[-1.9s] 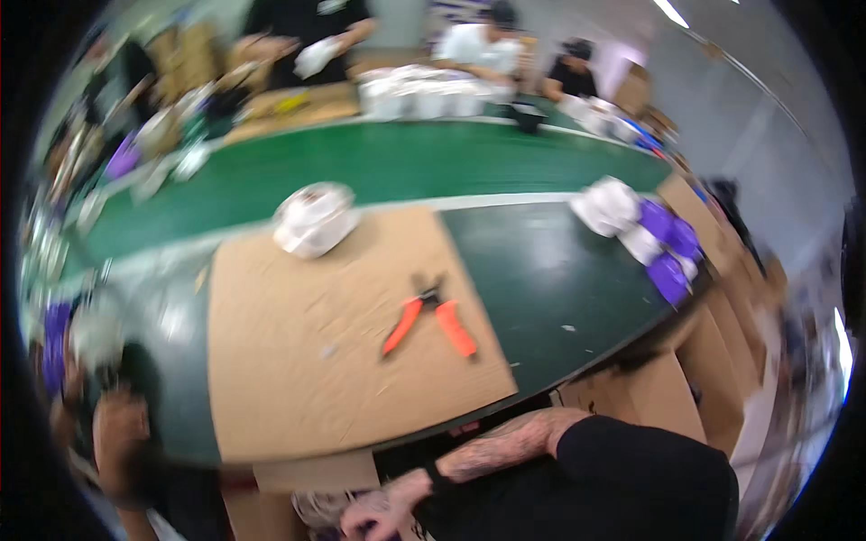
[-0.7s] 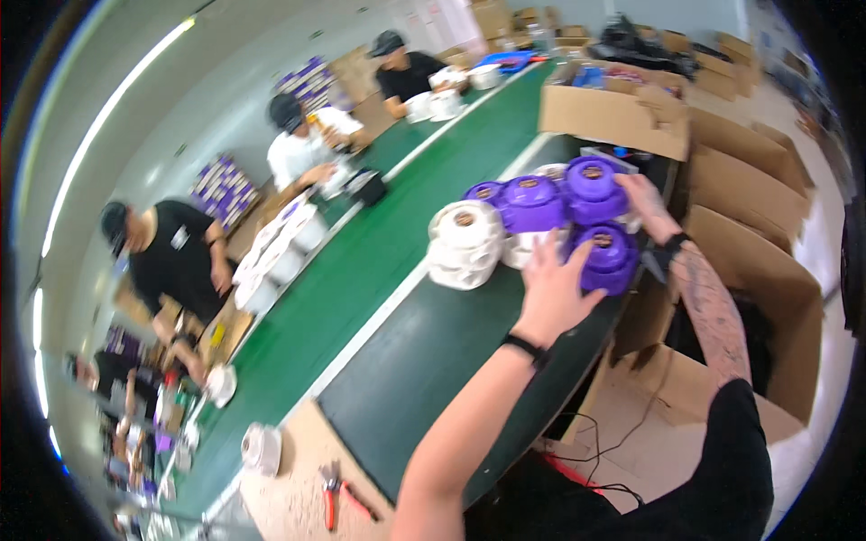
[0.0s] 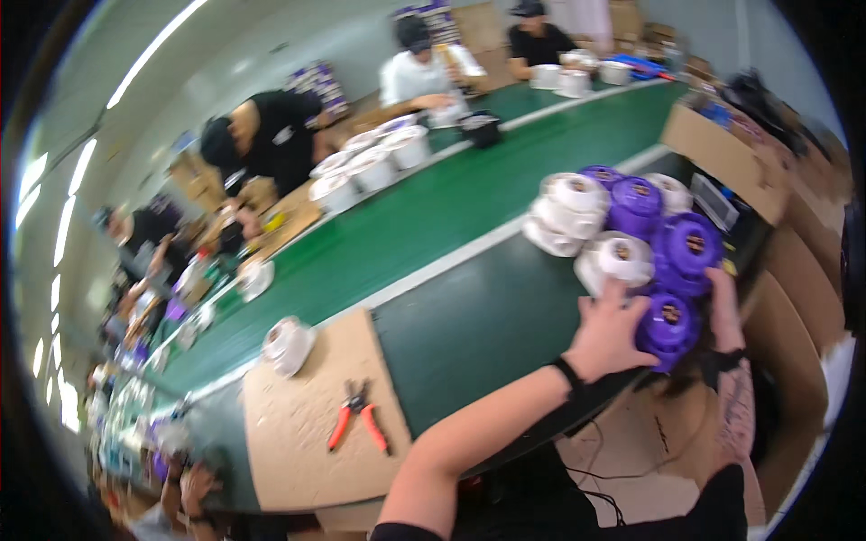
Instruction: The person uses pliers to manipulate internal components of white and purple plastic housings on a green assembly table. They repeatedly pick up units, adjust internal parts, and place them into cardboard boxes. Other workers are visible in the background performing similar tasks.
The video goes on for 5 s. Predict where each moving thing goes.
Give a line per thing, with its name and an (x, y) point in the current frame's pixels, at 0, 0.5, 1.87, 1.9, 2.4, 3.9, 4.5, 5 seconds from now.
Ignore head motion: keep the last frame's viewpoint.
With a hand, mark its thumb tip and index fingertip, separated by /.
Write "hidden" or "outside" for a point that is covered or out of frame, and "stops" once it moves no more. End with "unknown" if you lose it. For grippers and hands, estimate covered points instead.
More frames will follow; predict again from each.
white plastic housing: (614, 264) (573, 301) outside outside outside hidden hidden hidden
purple plastic housing: (664, 326) (620, 368) outside outside (403, 537) hidden hidden hidden
purple plastic housing: (687, 252) (660, 291) (463, 418) (450, 449) outside hidden hidden hidden
left hand: (652, 363)/(644, 298) (600, 404)/(600, 353) outside outside outside (350, 507)/(354, 503) outside (538, 267)/(546, 230)
right hand: (711, 269)/(701, 258) (681, 307)/(674, 298) (528, 406)/(515, 378) (502, 431)/(489, 400) (407, 540)/(402, 514) (545, 391)/(545, 368) (662, 274)/(669, 255) (650, 238)/(651, 235)

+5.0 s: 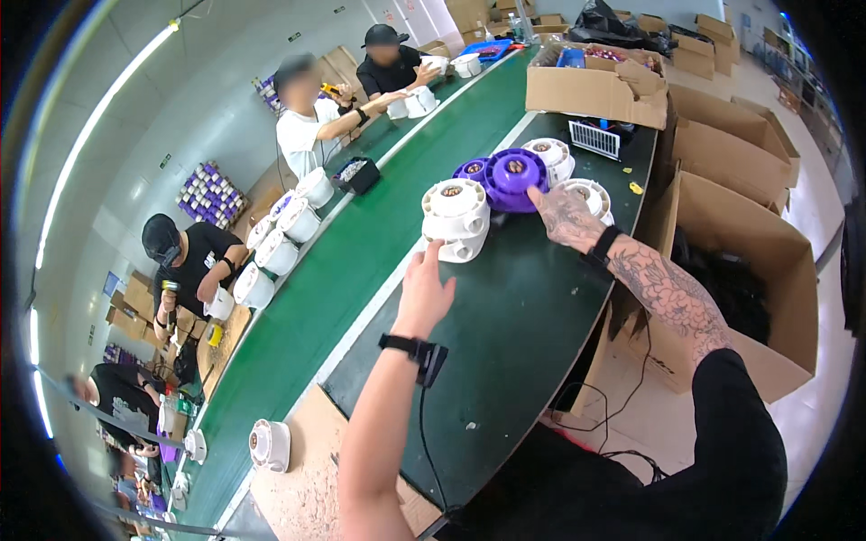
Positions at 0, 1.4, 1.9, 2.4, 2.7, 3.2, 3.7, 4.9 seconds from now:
stack of white plastic housings: (455, 219) (464, 224) (456, 237) (376, 442) outside outside outside hidden
purple plastic housing: (516, 180) (535, 245) (541, 254) (502, 325) (445, 482) outside outside hidden
white plastic housing: (585, 204) (608, 218) (593, 217) (531, 263) (400, 427) outside outside hidden
left hand: (449, 281)/(440, 245) (461, 258)/(450, 227) (453, 269)/(438, 248) (378, 484)/(356, 475) outside outside outside outside
right hand: (544, 204)/(545, 201) (570, 273)/(569, 245) (568, 285)/(572, 254) (546, 340)/(548, 301) (488, 461)/(469, 450) outside outside (499, 199)/(500, 164)

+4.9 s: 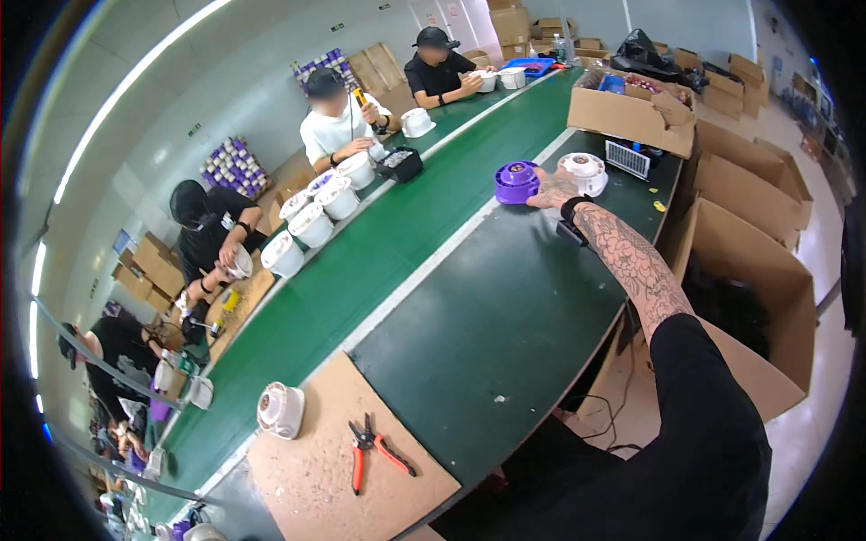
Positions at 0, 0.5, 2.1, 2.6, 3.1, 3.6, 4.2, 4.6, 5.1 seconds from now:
orange-handled pliers: (368, 446) (368, 446) (368, 446) (368, 446) (368, 446) (463, 427) (486, 362) (473, 369) (451, 346)
cardboard sheet: (341, 457) (341, 457) (341, 457) (341, 457) (341, 457) (386, 471) (413, 404) (425, 408) (425, 408)
white plastic housing: (281, 410) (281, 410) (281, 410) (281, 410) (281, 410) (281, 410) (281, 410) (273, 386) (270, 363)
purple plastic housing: (517, 183) (513, 189) outside outside outside hidden hidden hidden hidden
white plastic housing: (582, 173) (570, 182) outside outside outside hidden hidden hidden hidden
left hand: outside (477, 533)/(474, 528) outside outside outside (400, 522)/(374, 498) (404, 433)/(373, 405) (301, 393)/(275, 389) (298, 381)/(279, 387)
right hand: (536, 201)/(539, 171) (523, 198)/(527, 184) outside outside (427, 480)/(396, 461) (520, 471)/(483, 446) (508, 384)/(504, 356) (501, 410)/(485, 354) (487, 352)/(452, 333)

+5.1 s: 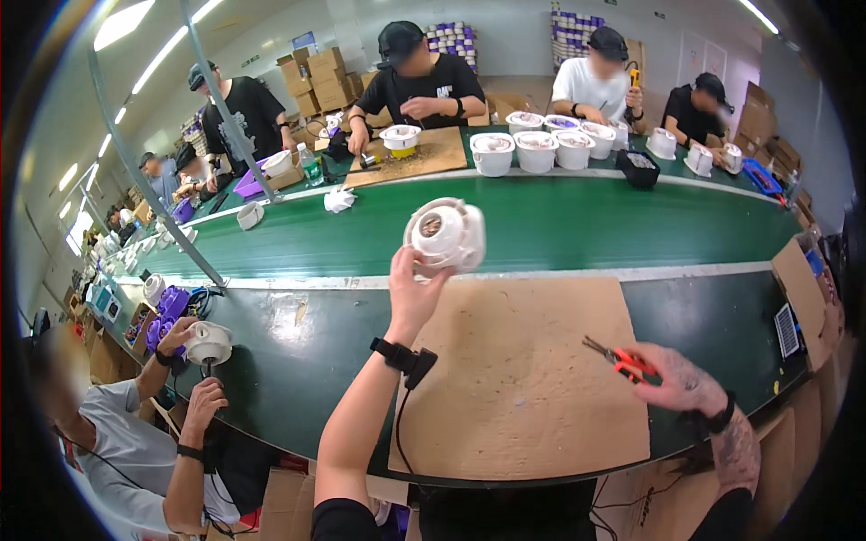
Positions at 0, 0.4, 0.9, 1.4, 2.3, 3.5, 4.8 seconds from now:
orange-handled pliers: (625, 362) (552, 310) (534, 354) (526, 327) (520, 324) (527, 332) (520, 352)
white plastic housing: (445, 238) (480, 298) (465, 296) (454, 300) (473, 316) (473, 286) (476, 305)
left hand: (449, 272)/(425, 263) (472, 319)/(459, 311) (449, 308)/(424, 286) (436, 306)/(412, 284) (469, 304)/(447, 287) (486, 321)/(445, 274) (483, 344)/(444, 308)
right hand: (641, 390)/(628, 351) (568, 344)/(544, 320) (550, 376)/(543, 361) (544, 344)/(537, 317) (546, 340)/(552, 304) (543, 359)/(550, 339) (531, 385)/(540, 365)

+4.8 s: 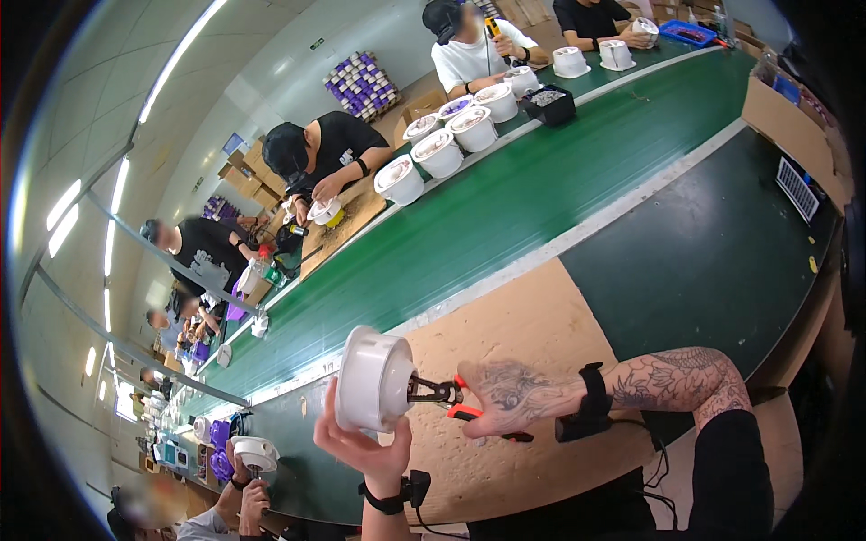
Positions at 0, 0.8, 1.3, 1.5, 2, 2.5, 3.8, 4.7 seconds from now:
orange-handled pliers: (457, 395) (462, 402) (462, 394) (463, 401) (461, 451) (466, 399) stops
white plastic housing: (375, 380) (374, 372) (380, 362) (385, 368) (330, 366) (399, 404) (404, 387) (394, 391)
left hand: (399, 411)/(338, 399) (388, 405)/(322, 392) (396, 390)/(351, 381) (397, 394)/(359, 388) (316, 371)/(303, 371) (388, 388)/(375, 393) (407, 385)/(378, 388) (406, 407)/(360, 406)
right hand: (471, 430)/(483, 401) (468, 418)/(484, 419) (461, 408)/(474, 417) (467, 419)/(488, 418) (476, 476)/(480, 458) (492, 413)/(478, 379) (498, 421)/(493, 393) (485, 427)/(497, 407)

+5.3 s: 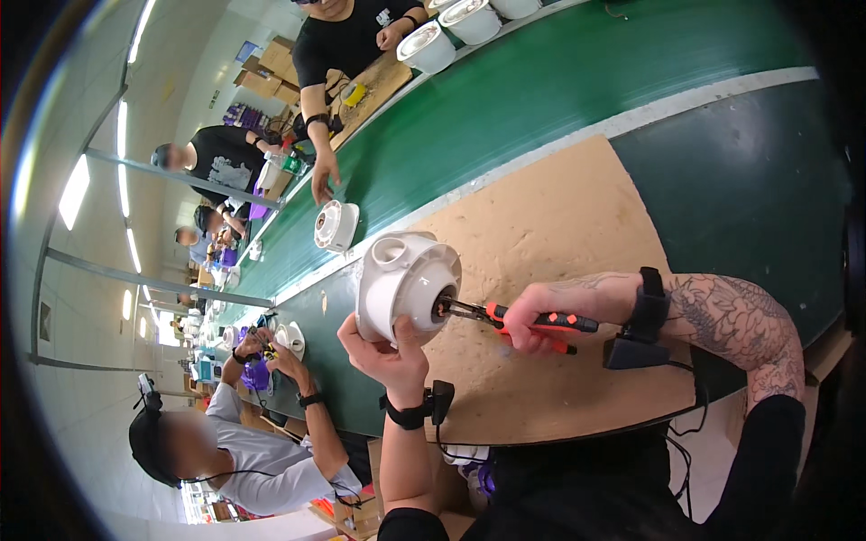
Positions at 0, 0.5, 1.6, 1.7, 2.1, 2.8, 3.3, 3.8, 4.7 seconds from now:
orange-handled pliers: (501, 316) (520, 269) (527, 250) (519, 257) (511, 301) (501, 291) (501, 307) (504, 298) (494, 328)
white plastic housing: (407, 288) (427, 242) (440, 230) (438, 234) (415, 261) (365, 242) (372, 260) (379, 266) (390, 261)
white plastic housing: (336, 225) (336, 225) (393, 251) (396, 286) (407, 280) (441, 261) (441, 261) (441, 261) hidden
left hand: (403, 314)/(369, 309) (370, 266)/(357, 253) (406, 291)/(404, 276) (397, 285)/(395, 267) (414, 259)/(369, 213) (409, 294)/(350, 277) (391, 302)/(346, 278) (385, 304)/(305, 264) (355, 300)/(324, 260)
right hand: (509, 333)/(528, 343) (532, 288)/(555, 292) (536, 259)/(541, 282) (521, 272)/(534, 289) (511, 334)/(538, 328) (503, 329)/(525, 331) (507, 347)/(523, 324) (512, 351)/(528, 312) (494, 360)/(521, 363)

